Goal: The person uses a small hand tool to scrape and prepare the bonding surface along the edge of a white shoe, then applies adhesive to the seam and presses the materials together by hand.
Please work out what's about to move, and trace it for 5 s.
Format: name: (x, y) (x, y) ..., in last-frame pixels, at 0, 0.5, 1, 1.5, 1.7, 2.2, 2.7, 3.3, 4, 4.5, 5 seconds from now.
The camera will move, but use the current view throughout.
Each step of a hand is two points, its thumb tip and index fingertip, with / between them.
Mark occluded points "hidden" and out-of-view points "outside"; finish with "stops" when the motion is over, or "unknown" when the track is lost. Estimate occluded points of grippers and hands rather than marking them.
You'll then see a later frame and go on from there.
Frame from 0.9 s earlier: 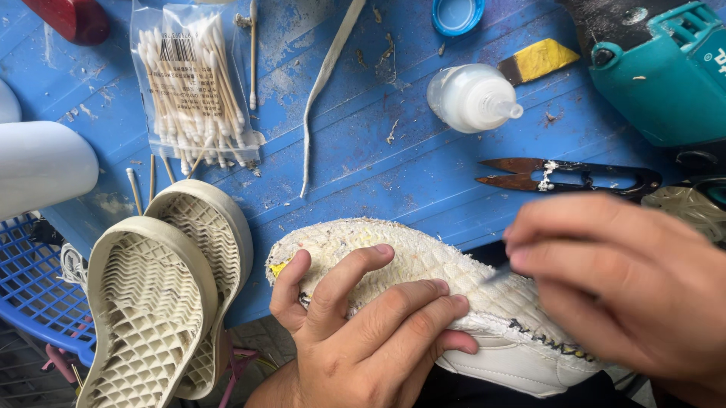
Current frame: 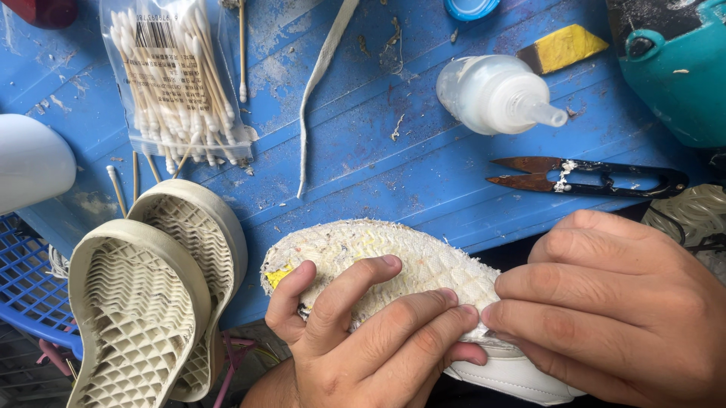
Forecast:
small blade with yellow taped handle: (499, 335) (499, 336) (497, 337) (494, 338) (494, 338) (522, 323) (518, 322) (513, 323) (515, 321) (511, 320) (507, 320)
left hand: (487, 342)/(464, 307) (487, 345)/(464, 307) (482, 340)/(464, 307) (483, 344)/(465, 310) (482, 344)/(463, 308) (487, 343)/(464, 307) (485, 344)/(459, 309) (481, 343)/(460, 311) (480, 344)/(459, 314) (476, 341)/(459, 313) (465, 335)/(458, 318)
right hand: (513, 343)/(495, 305) (509, 352)/(497, 308) (509, 358)/(495, 308) (504, 354)/(489, 310) (504, 358)/(490, 310) (540, 363)/(501, 320) (534, 361)/(500, 315) (527, 358)/(496, 315) (519, 348)/(497, 314) (510, 349)/(493, 318) (503, 352)/(486, 323)

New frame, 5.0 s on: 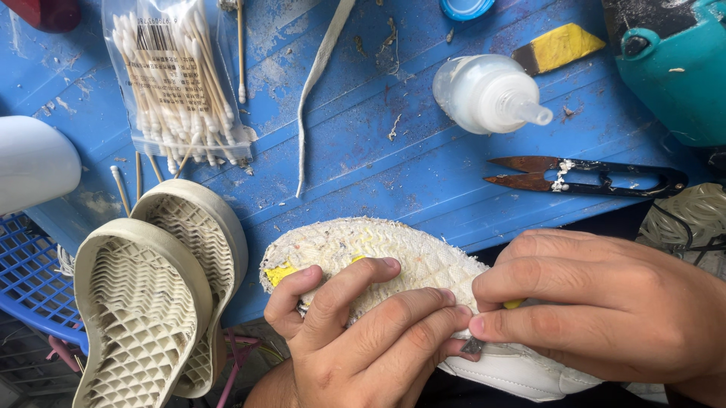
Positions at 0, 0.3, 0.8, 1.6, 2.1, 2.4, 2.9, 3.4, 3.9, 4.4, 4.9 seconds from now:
small blade with yellow taped handle: (503, 314) (502, 314) (505, 314) (533, 262) (512, 294) (521, 301) (525, 303) (508, 307) (506, 308) (505, 306) (501, 301)
left hand: (461, 329)/(453, 312) (462, 332)/(451, 312) (464, 330)/(453, 312) (483, 340)/(456, 305) (479, 341)/(460, 306) (483, 341)/(459, 304) (479, 340)/(460, 306) (464, 328)/(455, 306) stops
right hand: (499, 346)/(481, 316) (498, 344)/(481, 313) (517, 354)/(485, 326) (517, 306)/(495, 292) (523, 306)/(509, 273) (538, 314)/(529, 288) (534, 341)/(509, 315) (519, 343)/(497, 317) (516, 339)/(492, 319) (512, 348)/(489, 321) (515, 347)/(474, 328)

